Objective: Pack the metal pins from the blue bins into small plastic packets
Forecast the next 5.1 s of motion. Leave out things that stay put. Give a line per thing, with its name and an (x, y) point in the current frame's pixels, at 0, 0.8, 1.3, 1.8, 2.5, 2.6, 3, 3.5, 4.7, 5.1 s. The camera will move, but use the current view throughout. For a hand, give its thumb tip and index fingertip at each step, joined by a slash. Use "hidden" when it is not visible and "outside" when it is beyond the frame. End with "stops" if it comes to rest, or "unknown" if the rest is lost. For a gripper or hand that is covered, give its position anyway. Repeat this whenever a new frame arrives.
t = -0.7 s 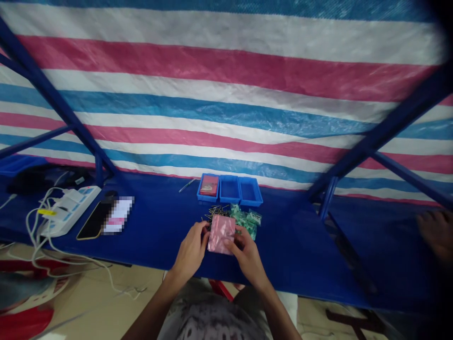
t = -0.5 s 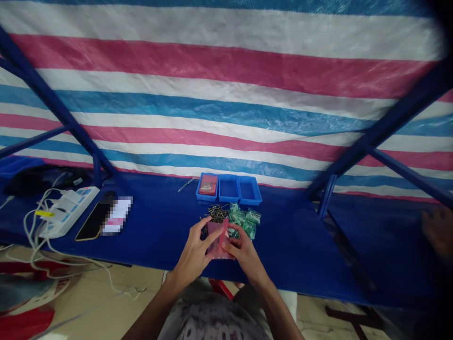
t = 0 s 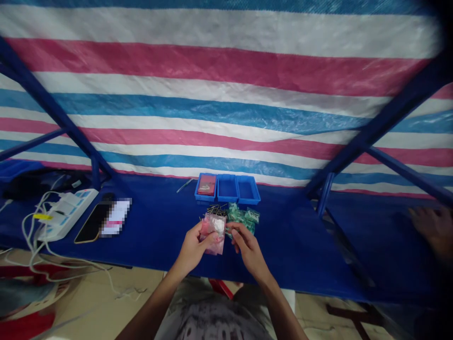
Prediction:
pink plastic packet: (214, 233) (211, 207) (205, 180) (209, 184) (209, 186) (209, 186) stops
small green plastic packet: hidden hidden hidden hidden hidden hidden hidden hidden (225, 224) (225, 239)
left hand: (216, 233)/(215, 227) (211, 206)/(208, 205) (209, 180)/(206, 170) (207, 185)/(210, 182) (212, 193)/(211, 187) (210, 193)/(211, 187) (213, 212)/(213, 201) (219, 223)/(219, 211) (220, 227)/(222, 224) (222, 233)/(219, 226)
right hand: (232, 229)/(227, 226) (238, 226)/(237, 218) (259, 231)/(258, 225) (261, 232)/(260, 227) (252, 232)/(252, 229) (250, 232)/(250, 229) (243, 234)/(244, 222) (224, 220)/(218, 213) (234, 223)/(227, 220) (232, 238)/(227, 234)

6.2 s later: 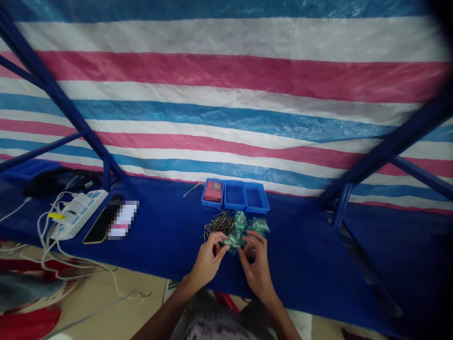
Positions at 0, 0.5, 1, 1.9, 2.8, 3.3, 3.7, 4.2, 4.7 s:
small green plastic packet: (233, 242) (235, 252) (234, 244) (233, 252) (232, 242) (231, 247) (234, 246) (233, 248) (230, 247)
left hand: (227, 246)/(225, 238) (227, 253)/(234, 239) (228, 248)/(228, 249) (228, 251)/(233, 250) (229, 249)/(228, 238) (223, 248)/(233, 241) (229, 249)/(232, 240) (228, 248)/(231, 250) (221, 246)/(230, 242)
right hand: (243, 249)/(242, 240) (241, 247)/(240, 256) (241, 249)/(240, 238) (244, 246)/(240, 247) (243, 247)/(239, 241) (237, 250)/(236, 244) (239, 247)/(237, 246) (243, 248)/(238, 246) (238, 249)/(236, 243)

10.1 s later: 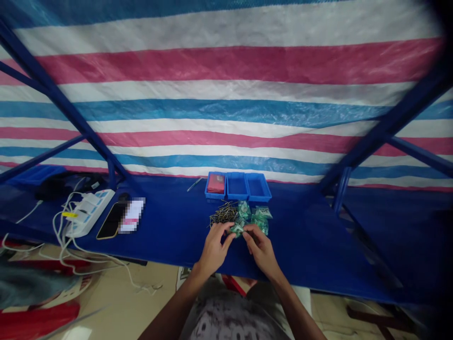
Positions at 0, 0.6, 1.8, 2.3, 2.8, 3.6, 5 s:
small green plastic packet: (237, 229) (238, 229) (237, 229) (235, 229) (234, 226) (257, 189) (257, 189)

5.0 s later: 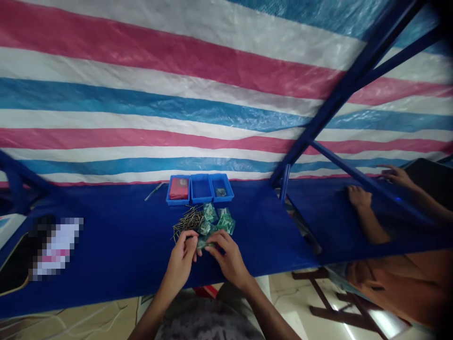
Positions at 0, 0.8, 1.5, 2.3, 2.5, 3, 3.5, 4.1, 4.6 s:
small green plastic packet: (203, 242) (203, 246) (201, 246) (209, 246) (206, 245) (200, 240) (203, 246) (219, 194) (219, 190)
left hand: (195, 238)/(196, 235) (197, 241)/(198, 240) (197, 247)/(195, 238) (188, 246)/(190, 237) (195, 251)/(199, 238) (198, 244)/(197, 248) (201, 241)/(198, 252) (189, 234)/(194, 234) (199, 244)/(203, 242)
right hand: (207, 246)/(206, 244) (208, 250)/(206, 242) (211, 244)/(213, 242) (215, 239)/(217, 239) (212, 241)/(216, 245) (208, 248)/(211, 244) (212, 244)/(204, 239) (227, 200)/(227, 198) (228, 223)/(230, 214)

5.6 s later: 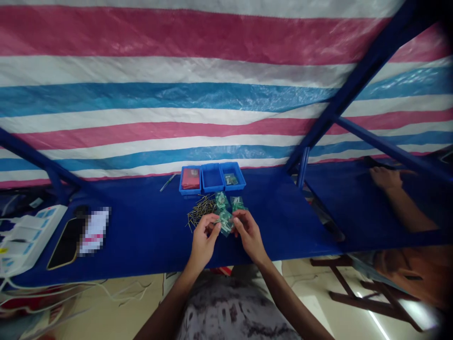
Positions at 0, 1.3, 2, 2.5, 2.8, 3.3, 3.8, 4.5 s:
left hand: (220, 223)/(219, 219) (217, 230)/(218, 240) (222, 234)/(223, 237) (215, 230)/(220, 236) (221, 233)/(224, 224) (214, 225)/(212, 240) (221, 233)/(226, 232) (212, 226)/(212, 221)

